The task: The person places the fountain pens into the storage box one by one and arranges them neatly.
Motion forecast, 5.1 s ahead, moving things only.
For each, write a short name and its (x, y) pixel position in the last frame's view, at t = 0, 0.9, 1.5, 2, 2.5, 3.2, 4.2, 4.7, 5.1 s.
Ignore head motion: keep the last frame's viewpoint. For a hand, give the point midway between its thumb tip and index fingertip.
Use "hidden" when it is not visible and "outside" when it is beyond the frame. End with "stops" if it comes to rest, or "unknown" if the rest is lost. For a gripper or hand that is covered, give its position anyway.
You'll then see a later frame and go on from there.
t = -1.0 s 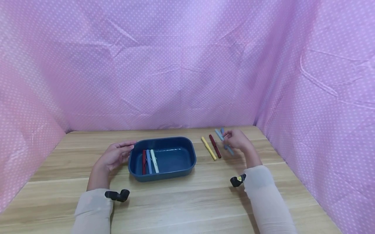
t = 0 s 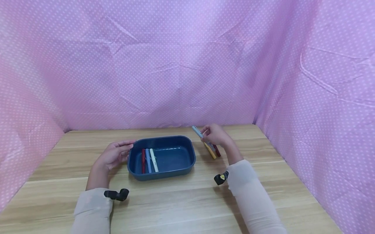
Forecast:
grey-green fountain pen: (203, 138) (186, 138) (176, 144) (168, 151) (164, 156) (162, 159) (159, 160) stops
right hand: (200, 138) (182, 138) (171, 143) (164, 150) (160, 156) (158, 161) (156, 162) (158, 160) (161, 155)

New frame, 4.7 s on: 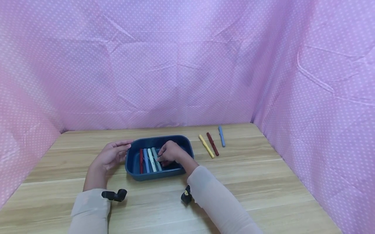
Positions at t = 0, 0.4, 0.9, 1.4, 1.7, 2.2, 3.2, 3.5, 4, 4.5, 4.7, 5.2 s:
right hand: (155, 160) (159, 155) (165, 146) (173, 140) (178, 137) (187, 135) (208, 132) (213, 133) (218, 134) stops

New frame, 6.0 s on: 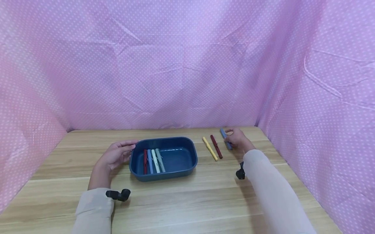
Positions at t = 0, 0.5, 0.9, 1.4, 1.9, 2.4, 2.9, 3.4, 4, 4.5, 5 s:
blue fountain pen: (226, 139) (226, 138) (226, 137) (224, 135) (219, 134) (215, 134) (212, 136) (206, 135) (199, 135) (191, 136) (181, 138)
right hand: (225, 136) (225, 136) (226, 134) (225, 133) (220, 132) (215, 133) (212, 134) (206, 133) (198, 134) (190, 135) (180, 136)

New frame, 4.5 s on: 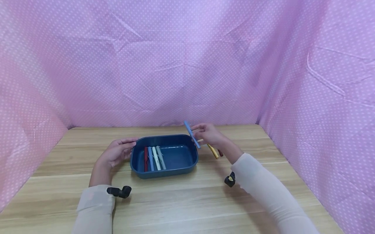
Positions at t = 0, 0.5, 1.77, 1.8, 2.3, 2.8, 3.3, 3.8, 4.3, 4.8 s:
blue fountain pen: (192, 135) (182, 137) (170, 153) (170, 154) (170, 156) (165, 157) stops
right hand: (191, 133) (181, 134) (169, 152) (168, 153) (168, 157) (164, 157) (163, 158) (167, 153) (172, 146) (181, 140)

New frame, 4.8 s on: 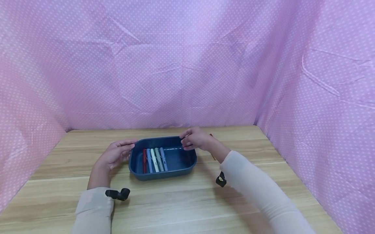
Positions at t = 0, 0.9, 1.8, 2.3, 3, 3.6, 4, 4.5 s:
right hand: (179, 141) (202, 139) (219, 140) (214, 143) (213, 146) (215, 144) (216, 142) (214, 139)

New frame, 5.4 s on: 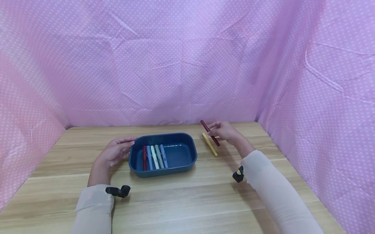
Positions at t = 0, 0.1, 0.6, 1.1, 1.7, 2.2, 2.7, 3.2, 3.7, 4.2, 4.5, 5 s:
dark red fountain pen: (210, 133) (209, 133) (202, 134) (192, 137) (177, 144) (173, 148) (170, 151) (172, 154) (169, 155) stops
right hand: (207, 132) (206, 132) (199, 133) (187, 136) (172, 143) (168, 147) (166, 151) (167, 155) (167, 157) (166, 157) (167, 155) (170, 149)

